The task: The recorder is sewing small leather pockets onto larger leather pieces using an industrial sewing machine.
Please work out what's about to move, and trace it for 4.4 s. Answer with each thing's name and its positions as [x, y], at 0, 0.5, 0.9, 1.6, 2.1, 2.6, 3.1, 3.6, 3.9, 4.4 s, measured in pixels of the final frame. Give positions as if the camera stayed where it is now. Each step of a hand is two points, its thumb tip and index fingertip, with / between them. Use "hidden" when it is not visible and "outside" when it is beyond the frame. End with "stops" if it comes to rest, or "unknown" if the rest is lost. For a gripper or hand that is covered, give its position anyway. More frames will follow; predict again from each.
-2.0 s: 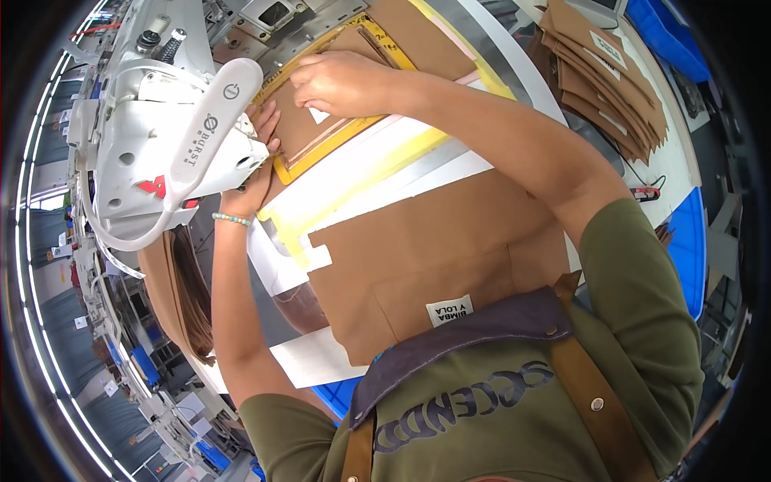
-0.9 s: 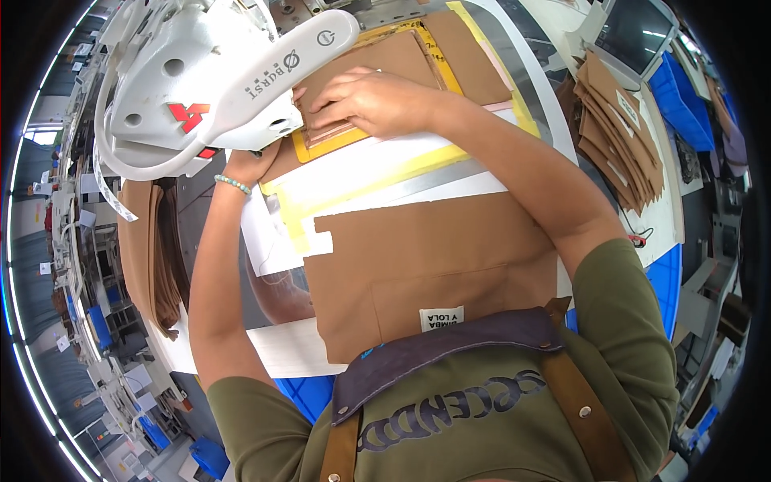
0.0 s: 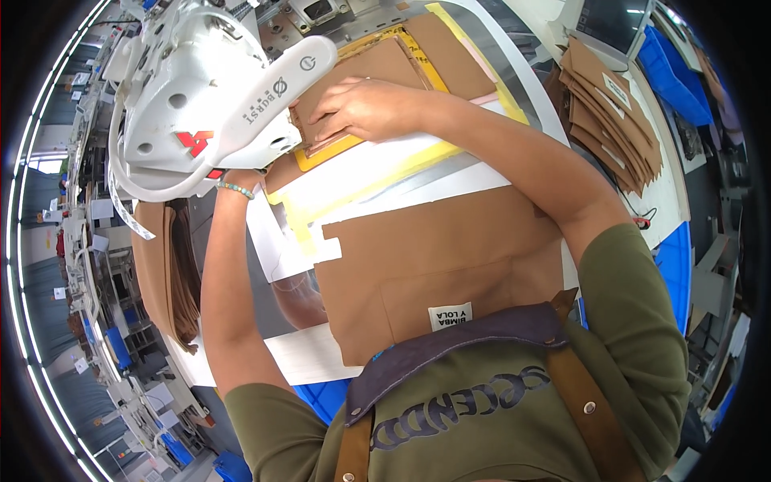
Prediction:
brown leather panel with labelled pocket: [359, 94] [361, 93] [364, 111] [380, 149] [385, 150] [381, 143] [383, 149] [380, 150] [375, 151] [348, 163]
left hand: [286, 122]/[293, 106] [281, 114]/[287, 95] [289, 131]/[290, 107] [280, 216]/[280, 211] [419, 327]/[411, 280] [377, 212]/[376, 172] [381, 181]/[366, 143] [378, 181]/[359, 143] [374, 181]/[354, 144] [365, 182]/[343, 151]
right hand: [343, 126]/[320, 141] [339, 131]/[319, 140] [334, 119]/[318, 121] [345, 147]/[330, 149] [440, 109]/[421, 97] [455, 119]/[427, 102] [452, 123]/[428, 107] [455, 119]/[431, 106] [448, 120]/[422, 106] [423, 127]/[396, 116]

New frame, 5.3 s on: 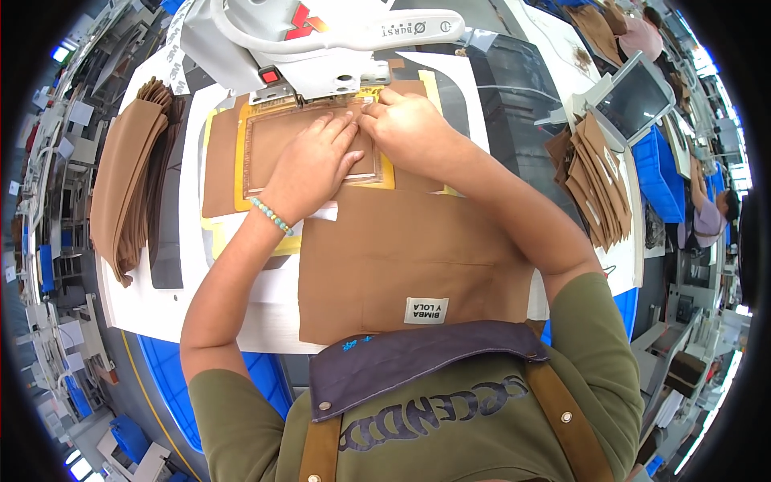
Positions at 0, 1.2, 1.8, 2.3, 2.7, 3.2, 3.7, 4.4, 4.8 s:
brown leather panel with labelled pocket: [313, 147] [296, 147] [294, 149] [294, 145] [295, 141] [300, 120] [297, 103] stops
left hand: [357, 155]/[354, 122] [322, 181]/[333, 154] [314, 175]/[335, 162] [319, 201]/[336, 172] [317, 210]/[342, 168] [322, 182]/[337, 149] [317, 150]/[327, 124] [262, 108]/[241, 76] [270, 82]/[244, 57]
right hand: [381, 136]/[374, 123] [378, 160]/[350, 146] [380, 182]/[353, 174] [371, 181]/[351, 171] [385, 178]/[358, 167] [418, 132]/[400, 121] [416, 131]/[403, 123] [425, 153]/[411, 145] [456, 177]/[441, 169]

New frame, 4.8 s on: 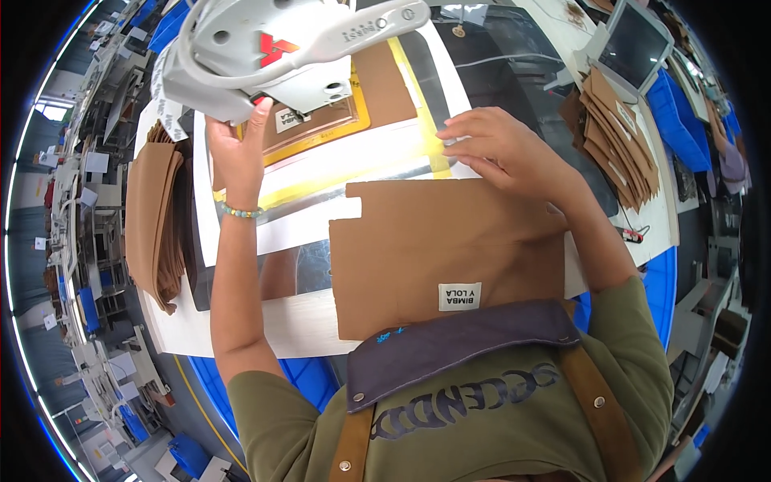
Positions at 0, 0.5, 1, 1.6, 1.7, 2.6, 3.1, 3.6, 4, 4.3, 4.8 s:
brown leather panel with labelled pocket: [301, 116] [301, 116] [308, 118] [304, 113] [266, 124] [252, 286] [243, 337] [277, 367] hidden hidden hidden
brown leather panel with labelled pocket: [449, 253] [449, 253] [448, 256] [444, 250] [444, 251] [450, 238] [449, 225] [451, 229] [424, 207] [436, 215] [436, 207]
left hand: [267, 103]/[237, 86] [241, 122]/[224, 99] [234, 142]/[225, 131] [215, 142]/[210, 146] [195, 159]/[192, 167] [233, 373]/[234, 358] [240, 402]/[235, 397] [278, 411]/[274, 415] [252, 288]/[237, 264] [301, 253]/[291, 225] [355, 299]/[368, 280]
right hand: [469, 159]/[452, 154] [459, 164]/[446, 154] [485, 234]/[483, 197] [492, 207]/[492, 192] [493, 207]/[493, 193] [499, 185]/[507, 177] [500, 170]/[506, 167] [502, 175]/[504, 169] [449, 126]/[451, 108] [507, 97]/[502, 72] [495, 128]/[501, 118]

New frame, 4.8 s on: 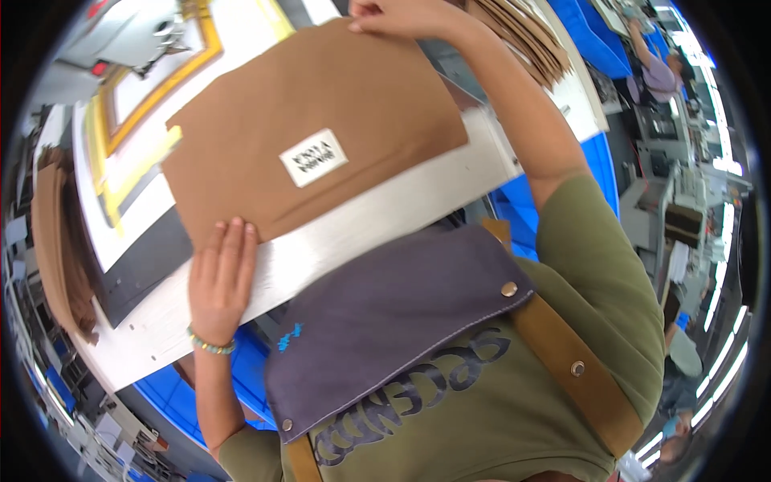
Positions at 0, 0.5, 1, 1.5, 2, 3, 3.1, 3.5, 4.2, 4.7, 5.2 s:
brown leather panel with labelled pocket: [311, 130] [313, 61] [233, 28] outside outside [176, 64] [173, 66] [164, 68] [160, 71] [155, 74] [160, 78]
left hand: [241, 255]/[246, 226] [202, 117]/[175, 87] [121, 1]/[114, 20] outside [282, 50]/[288, 29] [119, 185]/[114, 165] [122, 183]/[116, 161] [120, 166]/[110, 146] [121, 186]/[109, 164] [125, 187]/[104, 165] [126, 189]/[108, 173]
right hand: [361, 32]/[368, 23] outside outside unknown

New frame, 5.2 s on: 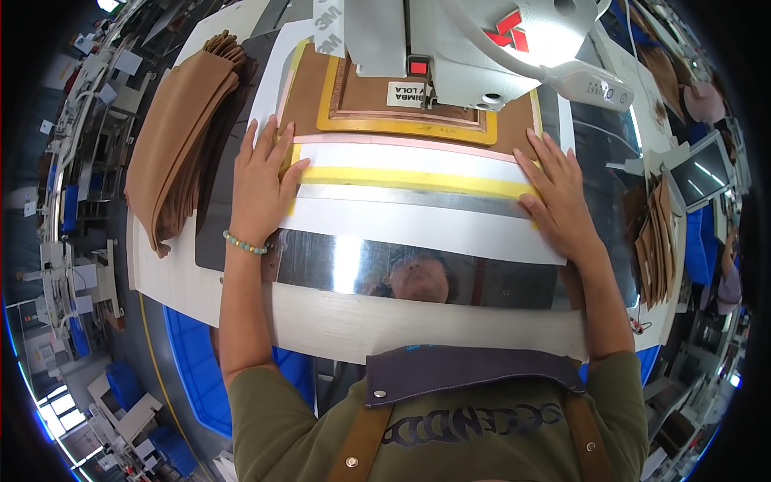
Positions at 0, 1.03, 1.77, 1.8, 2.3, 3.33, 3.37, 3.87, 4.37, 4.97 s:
left hand: [303, 160]/[291, 127] [290, 163]/[288, 125] [289, 163]/[286, 127] [290, 163]/[286, 127] [291, 163]/[286, 127] [283, 163]/[286, 129] [283, 162]/[286, 130] [278, 160]/[282, 128] [287, 163]/[288, 129] [288, 164]/[289, 129]
right hand: [523, 196]/[520, 155] [523, 192]/[528, 148] [515, 197]/[518, 156] [516, 196]/[519, 156] [520, 199]/[524, 155] [509, 201]/[513, 159] [509, 201]/[513, 159] [502, 196]/[507, 154] [504, 105]/[499, 75] [512, 112]/[509, 82]

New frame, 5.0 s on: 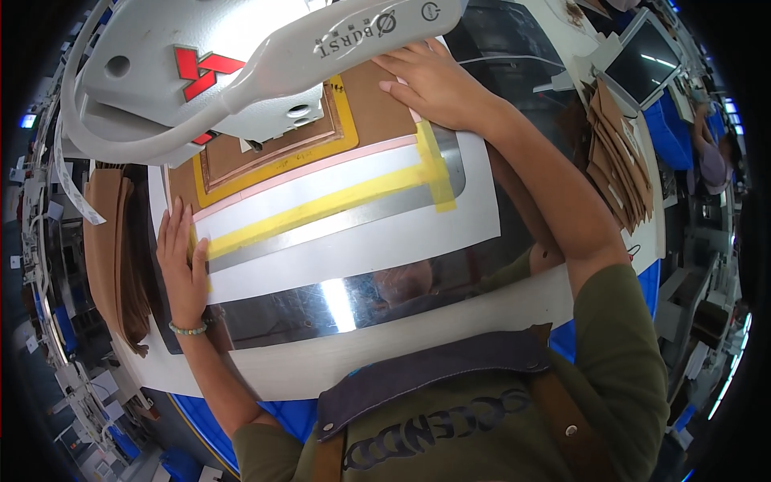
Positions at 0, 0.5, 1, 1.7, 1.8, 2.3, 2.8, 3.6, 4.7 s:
left hand: [198, 239]/[186, 207] [233, 205]/[223, 164] [313, 193]/[305, 142] [244, 205]/[233, 161] [243, 210]/[234, 167] [228, 243]/[221, 207] [228, 243]/[226, 211] [244, 253]/[236, 220] [271, 195]/[266, 149]
right hand: [386, 85]/[375, 54] [386, 93]/[368, 68] [378, 96]/[366, 81] [659, 85]/[657, 81] [656, 90]/[656, 91] [628, 92]/[633, 99] [648, 74]/[644, 73] [654, 78]/[653, 79] [670, 78]/[662, 72]

